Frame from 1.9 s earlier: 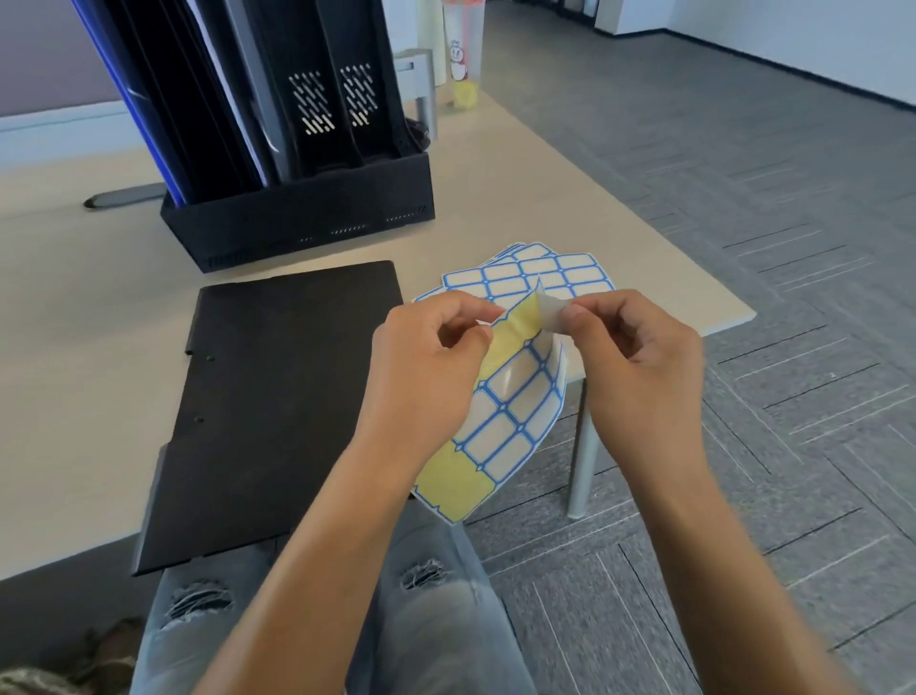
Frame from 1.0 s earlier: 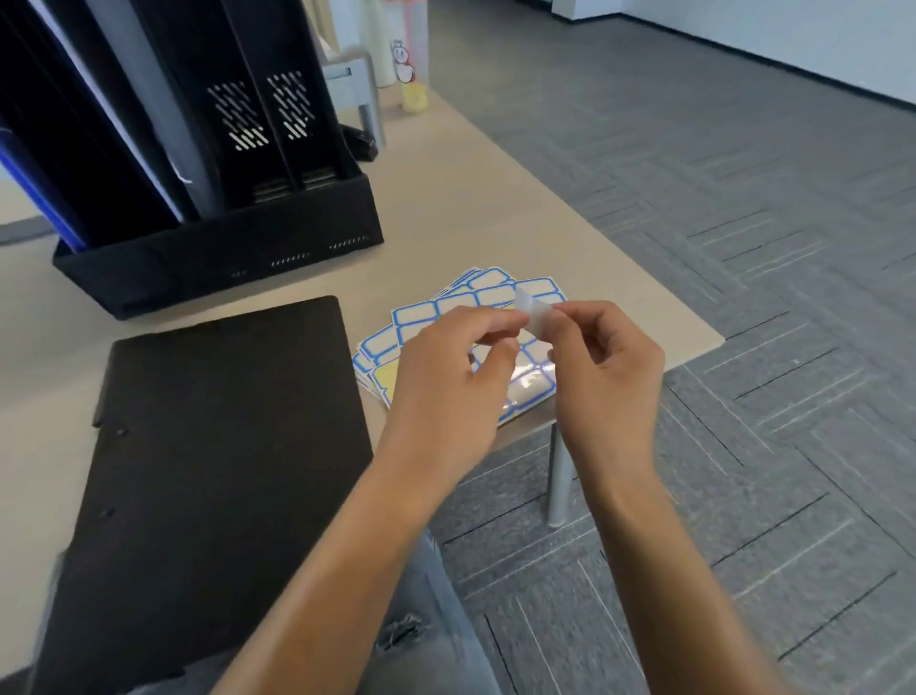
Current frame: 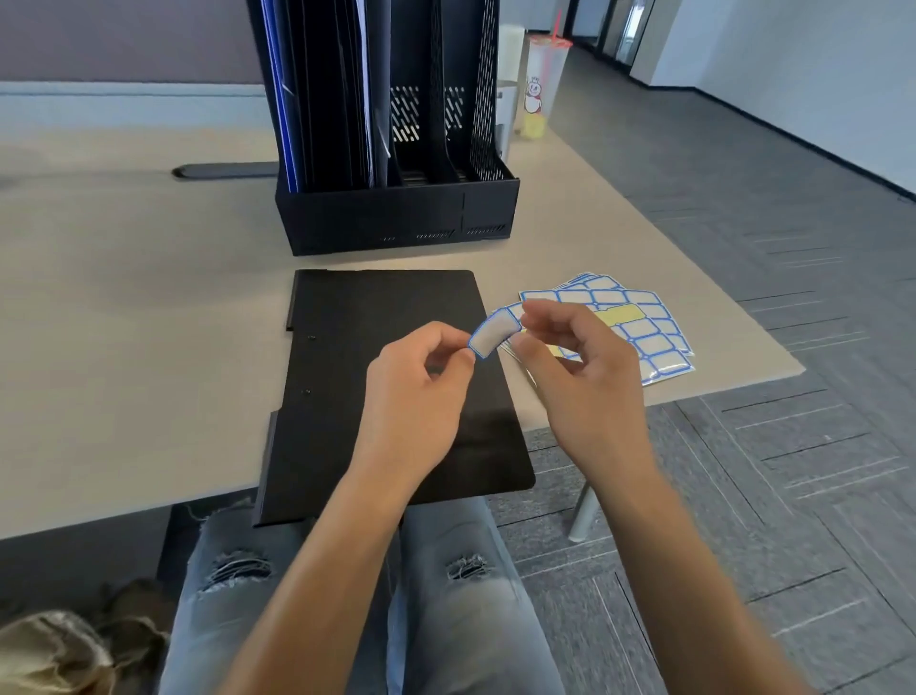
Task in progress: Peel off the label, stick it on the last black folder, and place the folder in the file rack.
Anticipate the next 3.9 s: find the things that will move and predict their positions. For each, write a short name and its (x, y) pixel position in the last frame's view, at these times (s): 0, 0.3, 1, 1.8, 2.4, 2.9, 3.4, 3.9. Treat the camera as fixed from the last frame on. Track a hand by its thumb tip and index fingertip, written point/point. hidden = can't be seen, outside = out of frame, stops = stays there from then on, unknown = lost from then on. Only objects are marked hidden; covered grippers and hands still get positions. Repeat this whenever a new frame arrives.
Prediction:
white label with blue border: (494, 332) (492, 342) (476, 335) (472, 316) (472, 303) (486, 159) (525, 5) (525, 27)
black folder: (358, 384) (358, 384) (358, 384) (409, 414) (413, 411) (382, 325) (392, 231) (416, 221)
left hand: (464, 350)/(484, 349) (471, 354)/(484, 358) (448, 337)/(454, 335) (430, 277)/(417, 255) (421, 262)/(427, 233) (399, 122)/(419, 79) (417, 0)/outside outside
right hand: (524, 335)/(523, 311) (508, 332)/(506, 336) (488, 332)/(492, 341) (487, 311)/(488, 322) (486, 299)/(486, 308) (512, 156)/(500, 160) (562, 18)/(545, 31) (559, 28)/(547, 43)

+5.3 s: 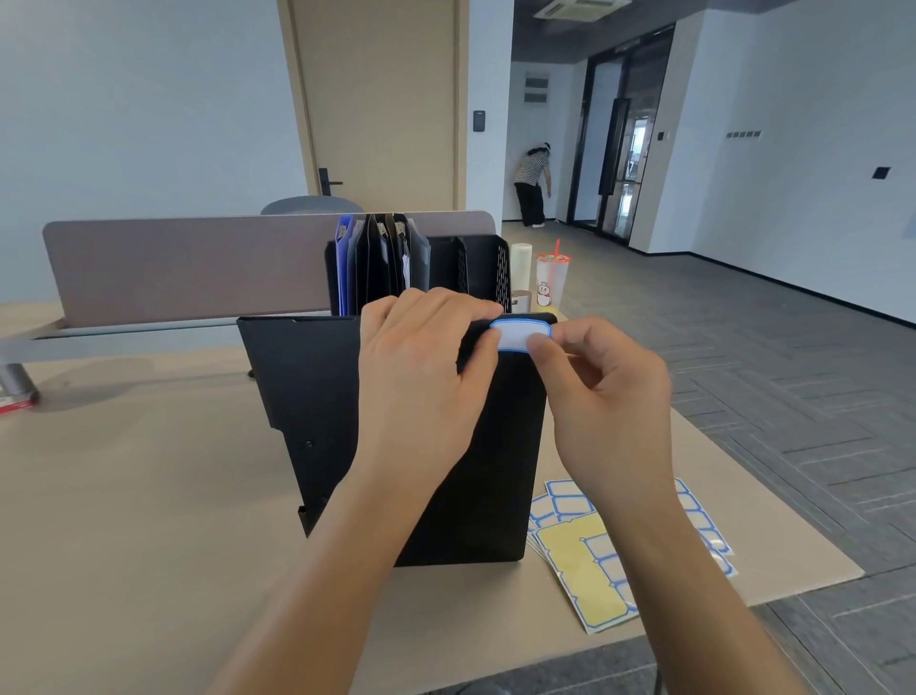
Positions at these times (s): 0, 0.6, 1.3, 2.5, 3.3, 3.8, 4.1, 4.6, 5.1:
black folder: (465, 459) (464, 463) (467, 463) (466, 465) (468, 463) (412, 440) (404, 444) stops
left hand: (490, 327)/(492, 307) (492, 327)/(492, 311) (500, 327)/(493, 310) (495, 329)/(492, 313) (487, 321)/(489, 311) (344, 419)/(221, 373) (336, 451)/(315, 431) (346, 447)/(326, 424) (342, 448)/(322, 426)
right hand: (542, 336)/(534, 347) (543, 339)/(535, 350) (544, 340)/(539, 347) (546, 334)/(544, 323) (547, 355)/(540, 334) (509, 426)/(493, 409) (481, 458)/(475, 436) (500, 325)/(500, 325) (519, 329)/(498, 330)

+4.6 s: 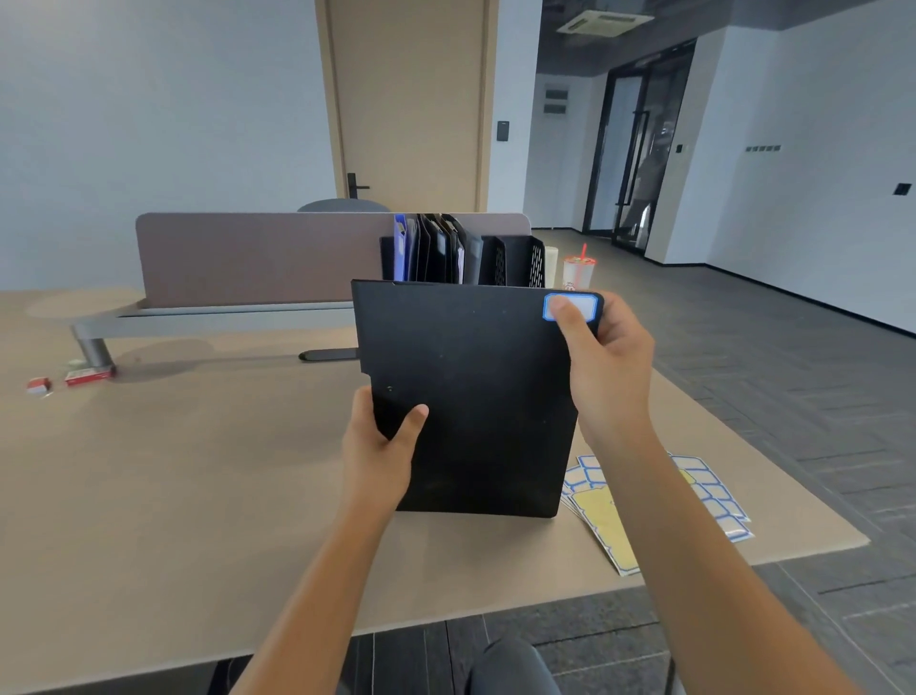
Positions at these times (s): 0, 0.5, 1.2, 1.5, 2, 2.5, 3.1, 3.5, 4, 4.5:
white label with blue border: (571, 307) (566, 306) (665, 241) (648, 205) (591, 152) (483, 173) (458, 198) (462, 208) hidden hidden
black folder: (472, 398) (472, 397) (574, 329) (575, 301) (537, 254) (468, 243) (452, 252) (455, 263) (458, 284) (456, 283)
left hand: (420, 405)/(403, 385) (415, 406)/(399, 386) (493, 335)/(454, 304) (485, 296)/(424, 251) (461, 292)/(421, 233) (436, 293)/(384, 239) (439, 298)/(395, 261) (437, 297)/(394, 259) (436, 301)/(394, 266) (426, 333)/(392, 295)
right hand: (561, 300)/(559, 301) (575, 305)/(555, 307) (617, 360)/(614, 355) (610, 322)/(605, 316) (563, 271)/(566, 259) (481, 270)/(487, 261) (458, 286)/(459, 259) (462, 299)/(463, 272) (469, 338)/(475, 285) (454, 335)/(468, 289)

